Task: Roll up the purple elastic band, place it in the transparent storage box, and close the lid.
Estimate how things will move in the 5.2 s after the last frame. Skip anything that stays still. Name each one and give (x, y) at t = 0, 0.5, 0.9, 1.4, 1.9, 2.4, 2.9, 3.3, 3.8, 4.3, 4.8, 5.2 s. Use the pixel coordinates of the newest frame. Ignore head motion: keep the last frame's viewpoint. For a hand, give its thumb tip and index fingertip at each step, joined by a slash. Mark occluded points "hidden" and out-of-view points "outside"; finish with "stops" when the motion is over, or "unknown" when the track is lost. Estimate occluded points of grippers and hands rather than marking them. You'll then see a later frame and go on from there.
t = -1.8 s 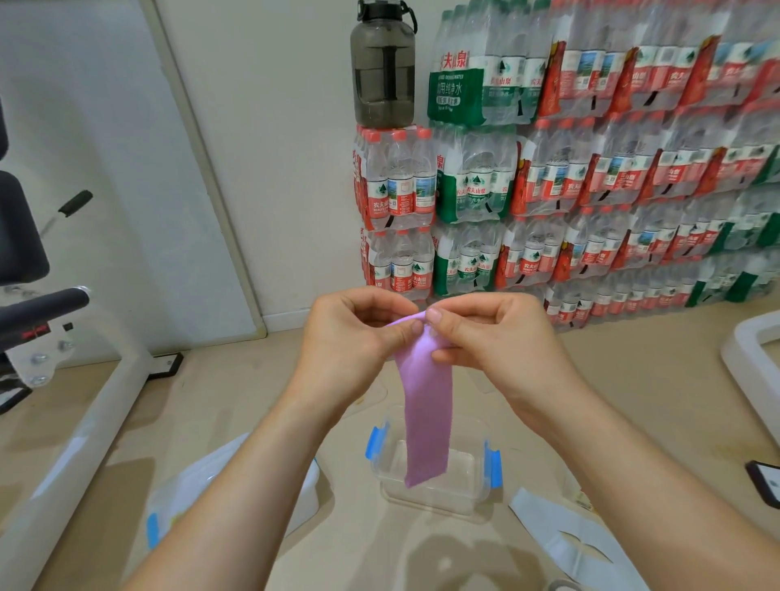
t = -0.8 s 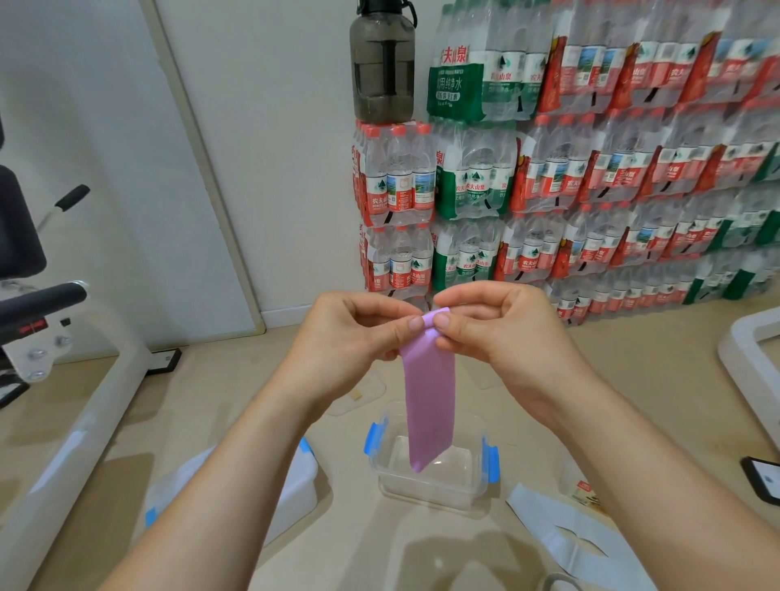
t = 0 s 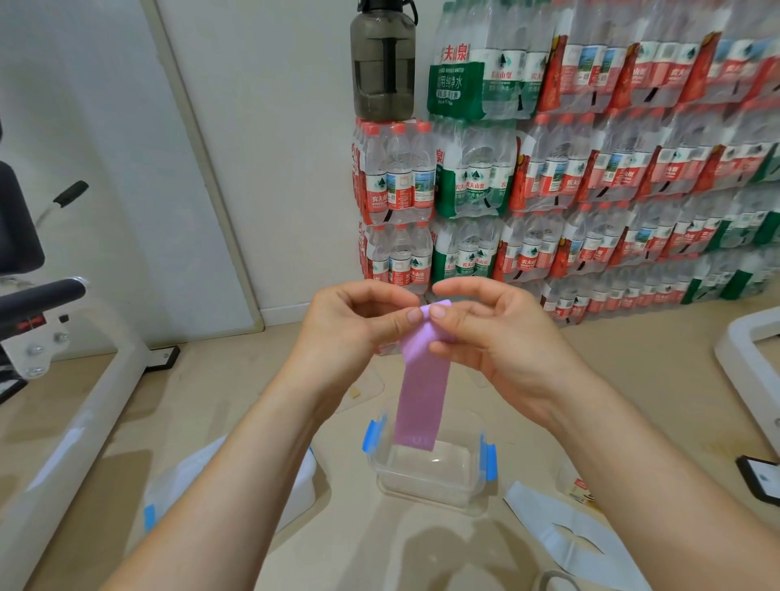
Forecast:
purple elastic band: (423, 375) (447, 410) (451, 424) (429, 376) (428, 393) (419, 384) (419, 369) (424, 395) (439, 386) (437, 370) (447, 370) (446, 372)
left hand: (431, 315)/(424, 304) (445, 392)/(470, 322) (442, 410)/(467, 317) (421, 318)/(425, 322) (417, 329)/(415, 315) (417, 316)/(415, 308) (422, 309)/(420, 307) (428, 320)/(429, 308) (431, 324)/(434, 321) (427, 337)/(423, 314) (436, 353)/(434, 323) (431, 338)/(425, 321)
right hand: (428, 310)/(427, 291) (443, 345)/(425, 288) (429, 350)/(417, 315) (434, 315)/(435, 304) (432, 320)/(432, 307) (426, 326)/(423, 303) (433, 318)/(432, 304) (434, 316)/(429, 314) (434, 338)/(441, 317) (436, 327)/(436, 294) (440, 335)/(439, 283) (428, 325)/(435, 286)

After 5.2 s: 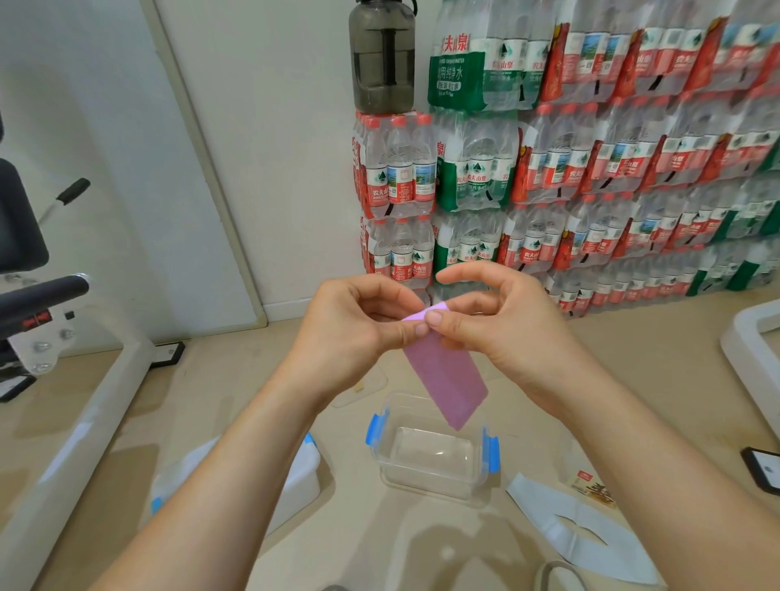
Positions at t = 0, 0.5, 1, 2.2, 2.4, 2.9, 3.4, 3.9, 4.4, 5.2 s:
purple elastic band: (445, 363) (430, 361) (460, 401) (438, 363) (434, 361) (423, 365) (425, 348) (425, 370) (445, 369) (445, 346)
left hand: (430, 330)/(424, 313) (429, 347)/(436, 302) (445, 412)/(480, 323) (422, 319)/(420, 311) (421, 323)/(419, 309) (432, 326)/(430, 281) (426, 335)/(412, 322) (426, 346)/(433, 312) (439, 318)/(438, 320) (433, 306)/(430, 297)
right hand: (426, 317)/(433, 277) (429, 327)/(431, 276) (449, 361)/(418, 295) (444, 305)/(446, 299) (441, 323)/(443, 304) (437, 333)/(437, 319) (461, 315)/(438, 291) (441, 334)/(438, 313) (443, 337)/(441, 311) (443, 311)/(441, 275)

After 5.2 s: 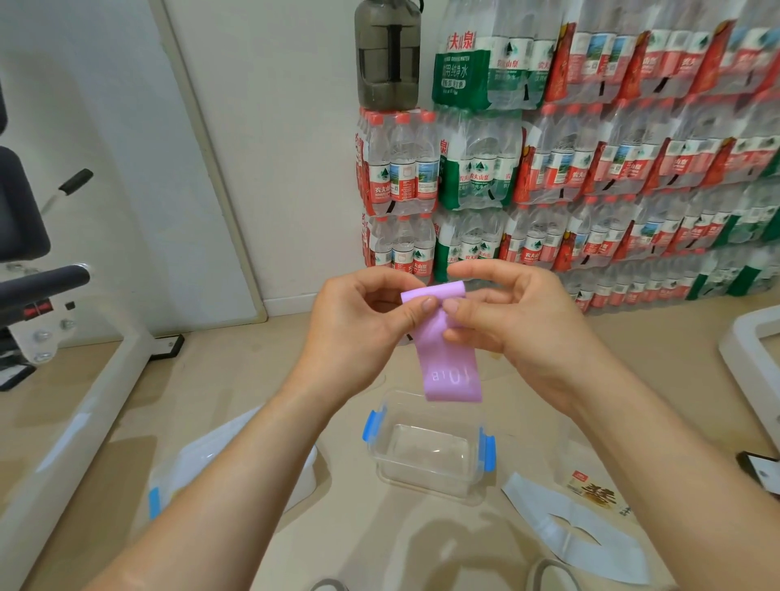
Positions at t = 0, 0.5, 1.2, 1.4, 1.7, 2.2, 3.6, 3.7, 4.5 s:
purple elastic band: (444, 342) (452, 350) (439, 341) (445, 354) (430, 357) (443, 318) (443, 301) (445, 300) (442, 311)
left hand: (432, 302)/(430, 294) (436, 317)/(428, 306) (441, 324)/(439, 305) (440, 318)/(440, 303) (436, 330)/(436, 305) (442, 315)/(418, 320) (433, 281)/(432, 275) (441, 287)/(432, 283) (436, 323)/(432, 284)
right hand: (442, 307)/(441, 271) (442, 316)/(444, 272) (444, 309)/(448, 287) (444, 312)/(447, 285) (432, 317)/(429, 318) (460, 287)/(455, 281) (445, 305)/(444, 269) (445, 306)/(447, 268) (426, 324)/(435, 265)

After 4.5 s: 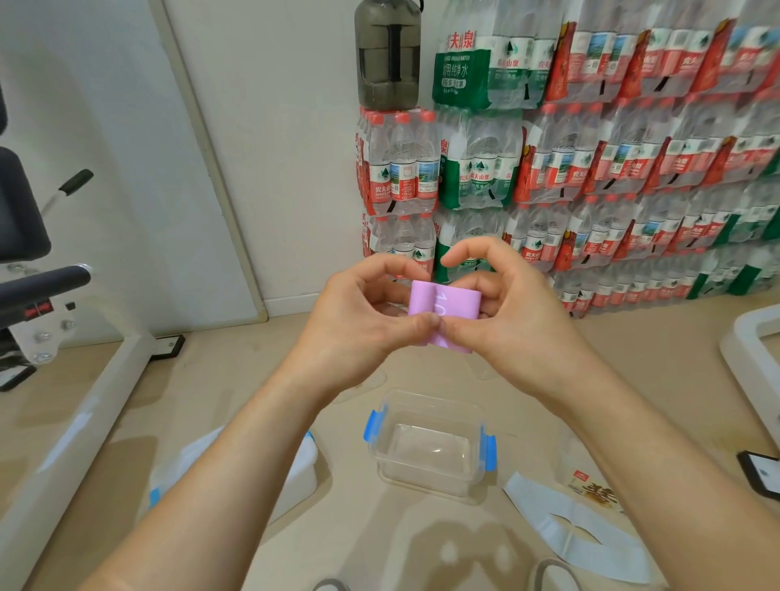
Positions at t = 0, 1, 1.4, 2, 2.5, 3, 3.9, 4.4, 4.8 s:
purple elastic band: (444, 311) (422, 308) (423, 314) (426, 287) (442, 294) (437, 294) (420, 270) (372, 394) (402, 387)
left hand: (438, 323)/(434, 284) (442, 328)/(451, 319) (420, 317)/(428, 305) (432, 304)/(433, 288) (452, 301)/(447, 258) (418, 287)/(422, 283) (411, 296)/(400, 290) (378, 392)/(391, 394) (391, 382)/(398, 380)
right hand: (428, 324)/(436, 265) (430, 298)/(429, 283) (429, 300)/(435, 295) (429, 303)/(443, 265) (439, 307)/(426, 290) (435, 300)/(432, 281) (427, 269)/(449, 251) (379, 408)/(352, 367) (407, 389)/(396, 391)

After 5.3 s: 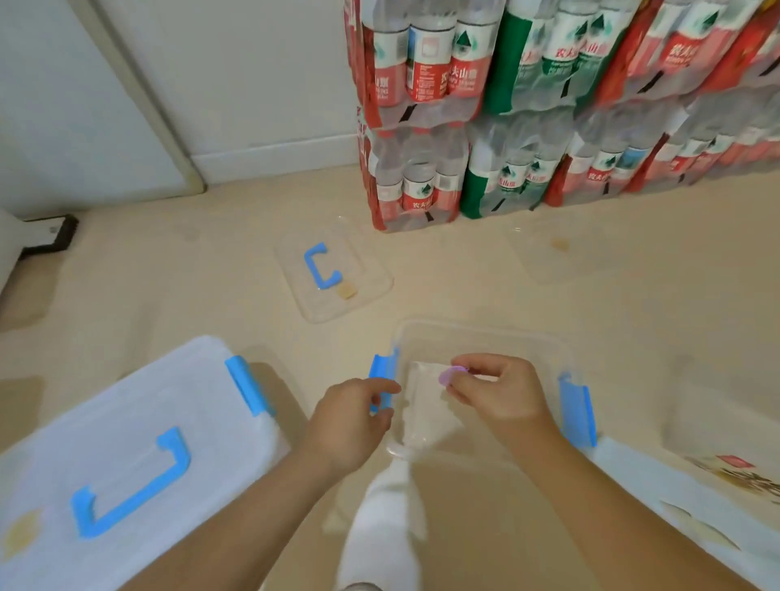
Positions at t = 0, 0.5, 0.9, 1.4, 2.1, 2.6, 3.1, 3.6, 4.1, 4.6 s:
purple elastic band: (452, 375) (413, 376) stops
clear lid with blue handle: (331, 268) (331, 268) (331, 268) (331, 268) (331, 268) (331, 265) (381, 220) (505, 378) (491, 397) (490, 399)
left hand: (390, 407)/(401, 385) (397, 433)/(410, 419) (401, 434)/(413, 415) (401, 437)/(415, 422) (338, 328)/(347, 315) (314, 305)/(321, 304) (273, 271)/(284, 256) (402, 393)/(403, 349) (415, 413)/(418, 395) (417, 423)/(409, 400)
right hand: (444, 376)/(442, 375) (404, 376)/(409, 369) (402, 370)/(407, 369) (413, 375)/(410, 372) (406, 277)/(398, 268) (378, 284)/(384, 255) (455, 177)/(453, 181) (611, 366)/(614, 388) (582, 390)/(588, 402) (577, 382)/(580, 358)

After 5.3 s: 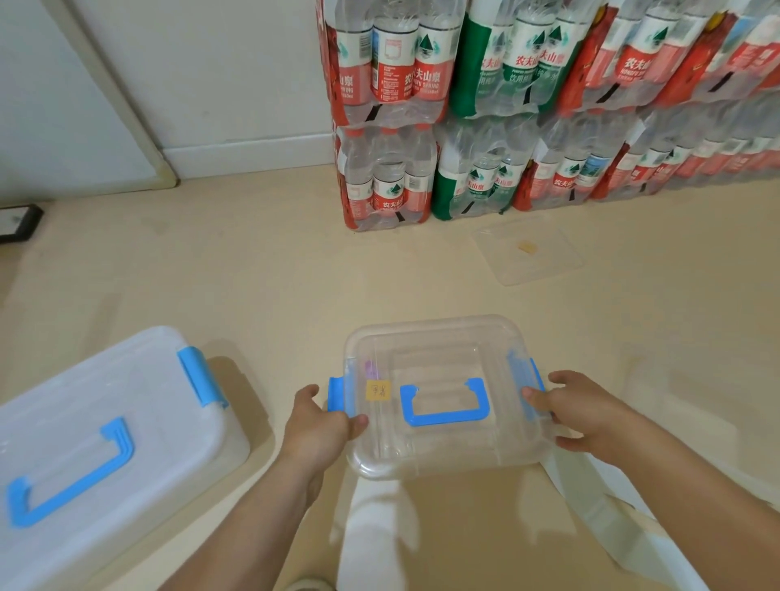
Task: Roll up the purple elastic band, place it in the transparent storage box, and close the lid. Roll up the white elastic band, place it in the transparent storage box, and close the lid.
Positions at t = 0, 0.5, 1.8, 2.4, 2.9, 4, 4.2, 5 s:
clear lid with blue handle: (444, 395) (441, 394) (396, 386) stops
white elastic band: (615, 518) (615, 518) (667, 518) (680, 532) hidden hidden hidden hidden
left hand: (364, 421)/(319, 384) (355, 417)/(358, 408) (566, 477)/(569, 478) (658, 537)/(668, 543) unknown
right hand: (520, 391)/(544, 376) (523, 386)/(528, 394) (652, 568)/(650, 514) (684, 584)/(662, 520) unknown

